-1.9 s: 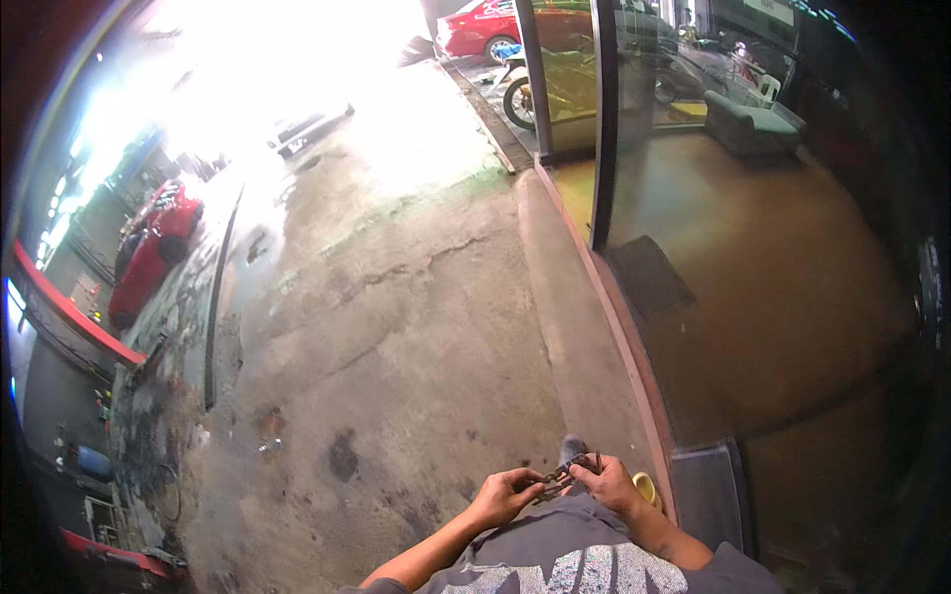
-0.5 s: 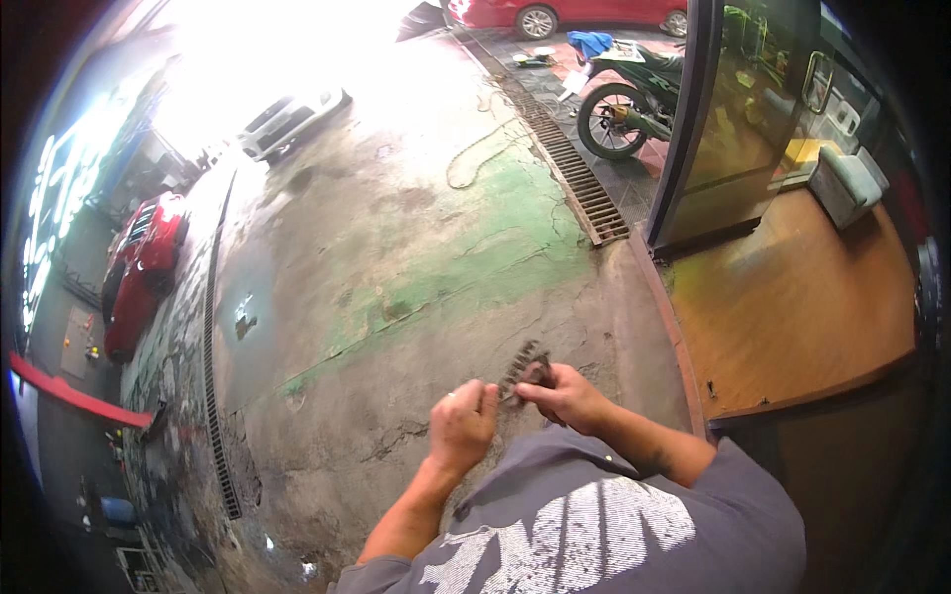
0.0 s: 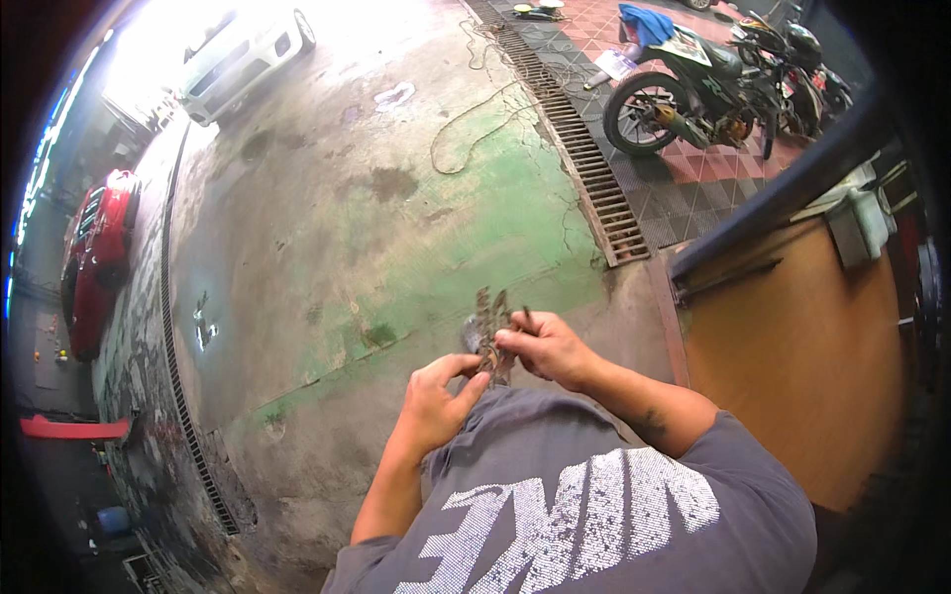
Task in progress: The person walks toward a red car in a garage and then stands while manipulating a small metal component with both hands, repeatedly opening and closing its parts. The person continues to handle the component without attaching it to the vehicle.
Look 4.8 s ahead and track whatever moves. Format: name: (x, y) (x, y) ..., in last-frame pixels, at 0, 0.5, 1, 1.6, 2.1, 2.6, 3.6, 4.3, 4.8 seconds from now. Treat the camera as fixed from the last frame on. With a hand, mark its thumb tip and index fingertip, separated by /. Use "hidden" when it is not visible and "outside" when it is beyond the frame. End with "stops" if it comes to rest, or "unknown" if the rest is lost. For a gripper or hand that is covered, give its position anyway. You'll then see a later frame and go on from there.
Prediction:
chrome lettered car emblems: (492, 330) (494, 71) outside outside outside outside outside outside outside
thin metal cutter blade: (528, 316) (522, 71) outside outside hidden hidden hidden outside outside
left hand: (483, 379)/(476, 360) (471, 74)/(478, 80) outside outside outside outside outside outside outside
right hand: (499, 334)/(500, 347) (508, 69)/(491, 79) outside outside outside outside outside outside outside

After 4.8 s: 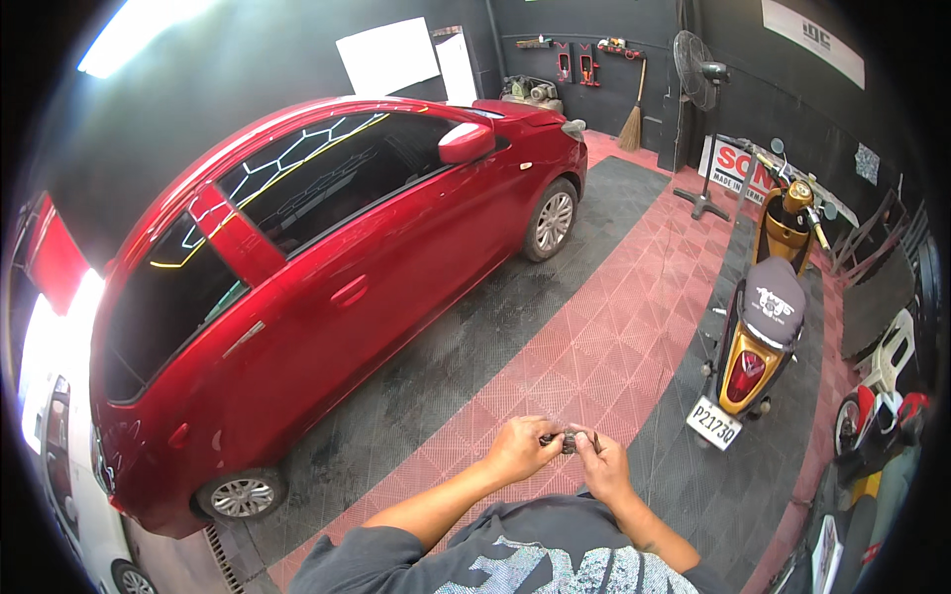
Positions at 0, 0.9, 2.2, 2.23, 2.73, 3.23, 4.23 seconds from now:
chrome lettered car emblems: (568, 440) (624, 200) (578, 143) (576, 143) (582, 141) (584, 129) (583, 117)
thin metal cutter blade: (596, 443) (644, 201) (585, 135) (584, 135) (581, 135) (584, 127) (582, 113)
left hand: (561, 442)/(557, 432) (622, 198)/(619, 197) (579, 144)/(577, 147) (579, 144)/(576, 147) (583, 139)/(582, 144) (587, 128)/(586, 130) (581, 114)/(579, 114)
right hand: (579, 437)/(571, 431) (630, 196)/(627, 199) (581, 139)/(576, 143) (580, 140)/(575, 143) (582, 140)/(581, 144) (586, 130)/(584, 133) (582, 115)/(581, 121)

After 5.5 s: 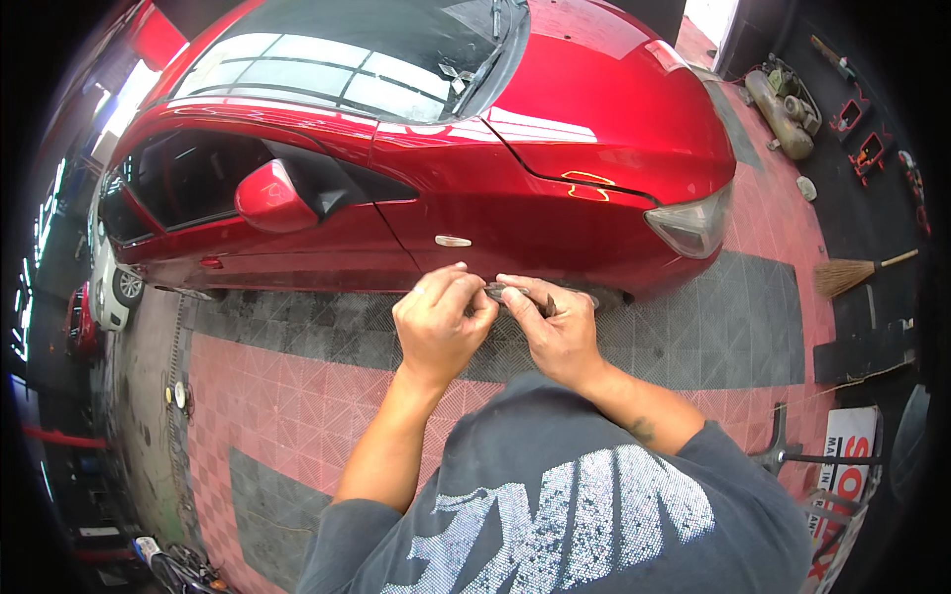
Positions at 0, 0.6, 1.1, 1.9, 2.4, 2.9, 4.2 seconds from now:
chrome lettered car emblems: (496, 291) (492, 314) (501, 308) stops
thin metal cutter blade: (550, 304) (567, 282) (579, 281) (576, 293) (558, 337) (570, 301) (559, 303)
left hand: (476, 288)/(477, 282) (448, 313)/(454, 318) (397, 348)/(399, 357) (482, 305)/(470, 293) (489, 309)/(493, 300) (495, 316)/(492, 300) (494, 329)/(488, 309)
right hand: (512, 295)/(504, 284) (526, 285)/(511, 294) (537, 279)/(524, 285) (525, 291)/(516, 291) (514, 316)/(512, 299) (524, 297)/(517, 291) (513, 305)/(504, 304)

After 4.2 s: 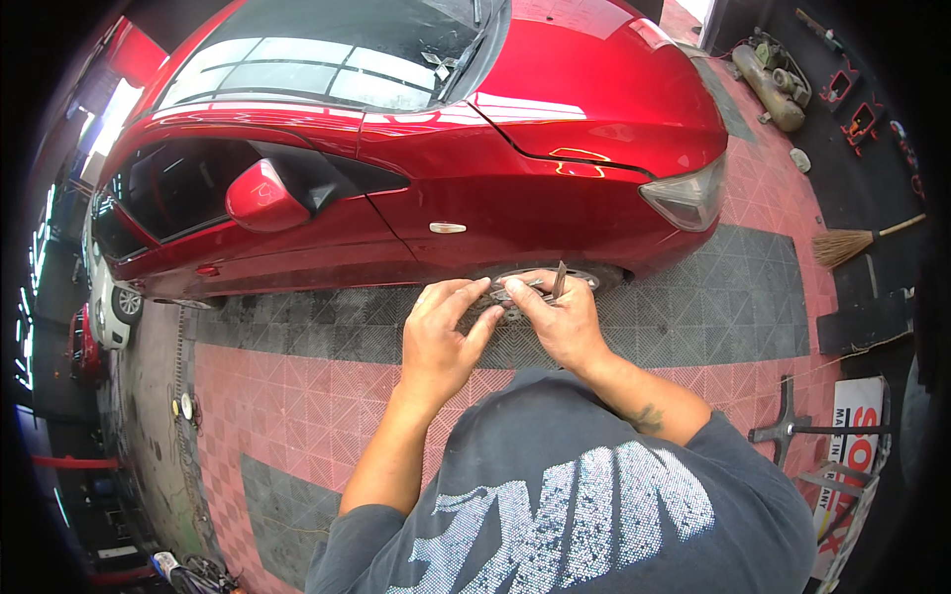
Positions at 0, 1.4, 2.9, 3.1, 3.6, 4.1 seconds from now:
thin metal cutter blade: (559, 281) (587, 272) (566, 276) (559, 290) (562, 298) (556, 307)
left hand: (494, 311)/(486, 291) (392, 326)/(403, 335) (489, 303)/(495, 282) (495, 305)/(495, 284) (492, 298)/(495, 283) (497, 306)/(497, 296)
right hand: (512, 285)/(503, 285) (538, 271)/(529, 282) (521, 280)/(522, 289) (517, 287)/(517, 289) (519, 290)/(521, 288) (516, 299)/(519, 294)

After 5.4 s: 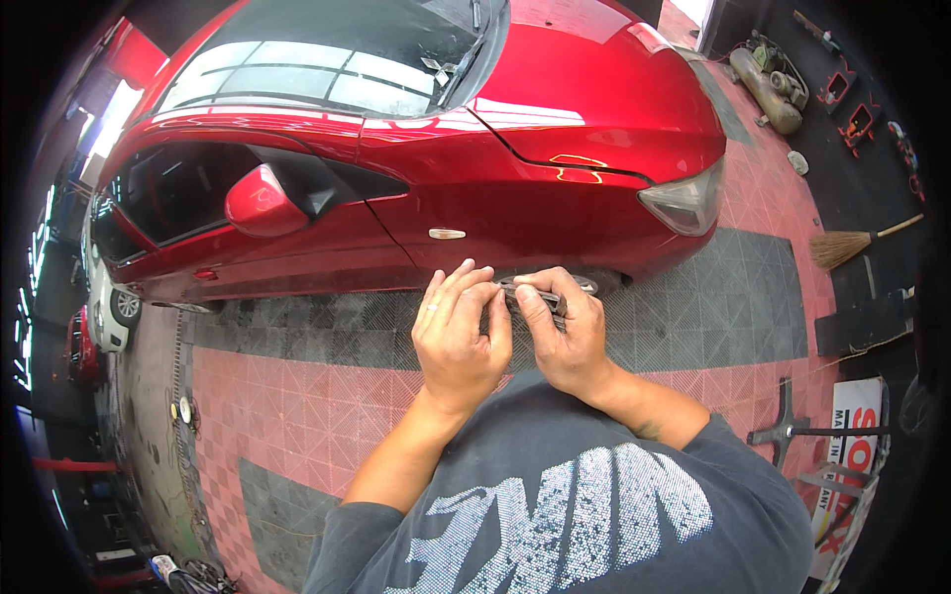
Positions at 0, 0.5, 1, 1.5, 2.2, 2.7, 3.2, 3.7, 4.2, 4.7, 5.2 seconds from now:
chrome lettered car emblems: (513, 294) (523, 317) (517, 322) (514, 320) (532, 316) (529, 329) (522, 307) (515, 321) (503, 310) (499, 314) (496, 313)
thin metal cutter blade: (562, 306) (571, 289) (563, 291) (553, 287) (581, 255) (579, 262) (590, 262) (560, 273) (538, 304) (534, 301) (530, 297)
left hand: (497, 296)/(495, 287) (505, 316)/(502, 313) (495, 322)/(491, 314) (493, 325)/(495, 317) (463, 352)/(460, 362) (503, 327)/(497, 311) (505, 310)/(504, 316) (502, 303)/(489, 263) (483, 311)/(469, 264) (473, 311)/(456, 258) (475, 315)/(435, 253)
right hand: (521, 292)/(522, 285) (532, 293)/(528, 306) (523, 296)/(524, 307) (515, 295)/(518, 305) (538, 274)/(536, 289) (529, 286)/(531, 302) (546, 272)/(535, 278) (518, 287)/(511, 297) (506, 335)/(516, 329) (501, 334)/(511, 325) (499, 337)/(512, 333)

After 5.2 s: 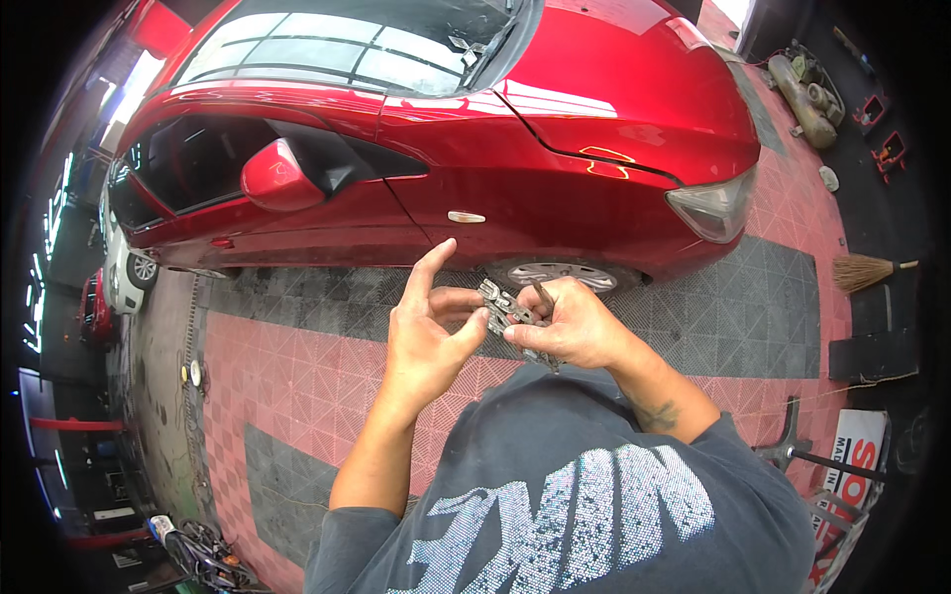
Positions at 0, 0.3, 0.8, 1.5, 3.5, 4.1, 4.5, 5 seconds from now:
chrome lettered car emblems: (507, 310) (501, 314) (505, 311) (500, 320) (509, 323) (507, 334) stops
thin metal cutter blade: (544, 297) (542, 296) (540, 296) (529, 308) (545, 317) (545, 319) (546, 321) hidden
left hand: (485, 312)/(448, 243) (479, 311)/(449, 256) (475, 307)/(451, 261) (470, 311)/(450, 290) (483, 318)/(486, 309) (475, 323)/(485, 318) (482, 329)/(486, 320) (480, 330)/(474, 320)
right hand: (508, 336)/(522, 332) (503, 337)/(519, 332) (504, 335)/(518, 333) (504, 348)/(519, 341) (510, 350)/(527, 342) (507, 356)/(521, 348) stops

